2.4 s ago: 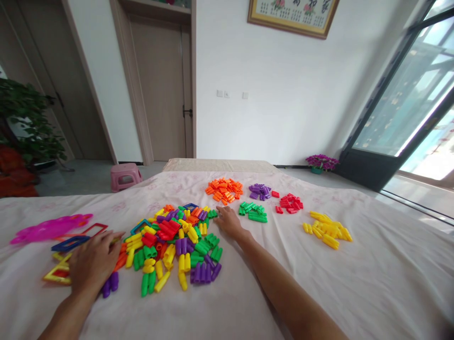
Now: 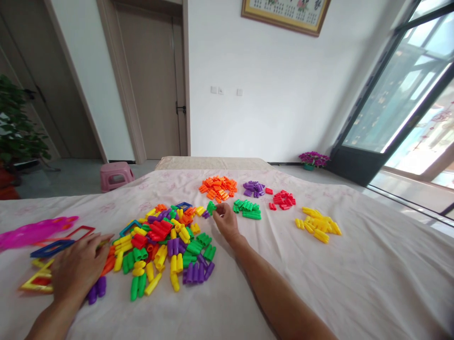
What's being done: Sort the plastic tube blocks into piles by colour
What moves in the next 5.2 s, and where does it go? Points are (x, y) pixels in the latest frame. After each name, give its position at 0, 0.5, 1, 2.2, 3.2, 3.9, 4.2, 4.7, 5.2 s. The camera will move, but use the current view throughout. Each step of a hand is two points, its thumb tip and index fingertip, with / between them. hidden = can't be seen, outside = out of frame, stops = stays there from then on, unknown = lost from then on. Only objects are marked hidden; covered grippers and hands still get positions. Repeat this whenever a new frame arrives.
green tube block: (211, 208) (252, 201) stops
green tube block: (204, 240) (204, 240) (204, 240) (254, 204) hidden hidden hidden hidden hidden
green tube block: (194, 247) (194, 247) (194, 247) (194, 247) (199, 238) (255, 203) hidden hidden hidden
green double tube block: (210, 253) (210, 253) (210, 253) (210, 253) (210, 253) (210, 253) (210, 253) (210, 253) (210, 232)
right hand: (214, 212)/(216, 210) (254, 199)/(256, 197) (216, 218)/(213, 216) (251, 201)/(251, 199) (201, 243)/(202, 234) (254, 200)/(254, 199) (234, 208)/(232, 205) (217, 255)/(207, 244) (213, 235)/(214, 230)

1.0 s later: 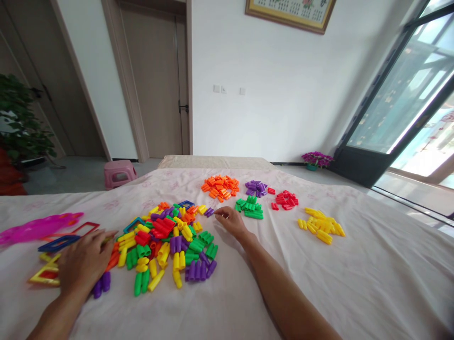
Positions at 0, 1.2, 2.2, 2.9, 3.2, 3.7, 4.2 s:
green tube block: (206, 238) (256, 204) hidden hidden hidden hidden hidden
green tube block: (197, 246) (197, 246) (202, 236) (257, 203) hidden hidden hidden
green double tube block: (212, 251) (212, 251) (212, 251) (212, 251) (212, 251) (212, 252) (212, 230)
right hand: (218, 217)/(215, 215) (253, 200)/(253, 199) (203, 242)/(204, 233) (257, 200)/(256, 199) (236, 207)/(234, 204) (218, 254)/(209, 243) (215, 234)/(216, 229)

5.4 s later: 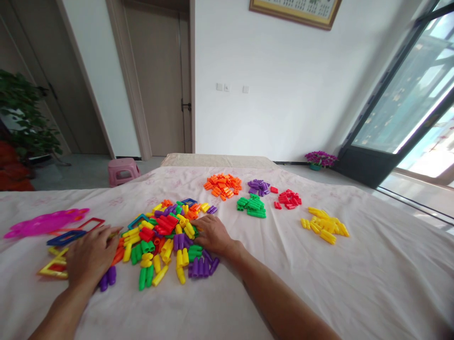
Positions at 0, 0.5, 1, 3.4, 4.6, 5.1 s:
small green tube block: (195, 231) (215, 211) (251, 198) hidden hidden hidden
right hand: (195, 243)/(190, 224) (214, 218)/(214, 205) (247, 204)/(250, 193) unknown

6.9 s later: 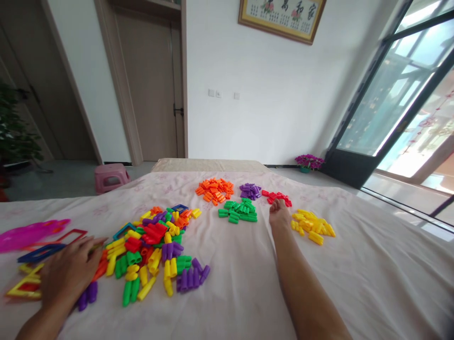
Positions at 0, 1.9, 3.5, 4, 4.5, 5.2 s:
short yellow tube block: (196, 213) (306, 216) hidden hidden hidden hidden
single purple tube block: (197, 265) (197, 265) (212, 242) (240, 197) hidden hidden
right hand: (281, 197)/(278, 199) (284, 214)/(283, 207) (215, 241)/(208, 239) (238, 203)/(236, 200) (228, 209)/(226, 205) (208, 267)/(205, 261)

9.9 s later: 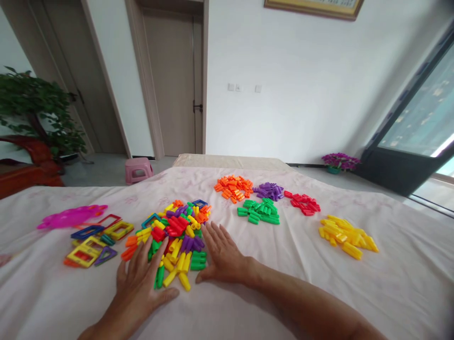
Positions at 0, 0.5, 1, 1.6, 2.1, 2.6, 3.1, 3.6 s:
heap of mixed-colour tube blocks: (177, 236) (188, 216) (183, 222) stops
green double tube block: (199, 259) (209, 231) (213, 223) (255, 209) hidden hidden hidden hidden
yellow square frame tile: (120, 230) (120, 230) (120, 230) (120, 230) (120, 230) (123, 215) (90, 220) (115, 216)
teal square frame tile: (151, 221) (151, 221) (152, 216) (156, 216) (156, 216) (156, 216) (156, 216) (162, 215)
left hand: (173, 283)/(166, 241) (189, 230)/(182, 213) (150, 219)/(146, 213) (134, 214)/(136, 202) (137, 218)/(137, 214) (131, 213)/(127, 206) (94, 212)/(93, 207) (159, 215)/(161, 207)
right hand: (197, 280)/(203, 227) (205, 238)/(207, 216) (217, 228)/(208, 215) (251, 203)/(255, 196) (226, 220)/(220, 219) (226, 221)/(219, 222) (225, 221)/(220, 223) (221, 221)/(218, 219)

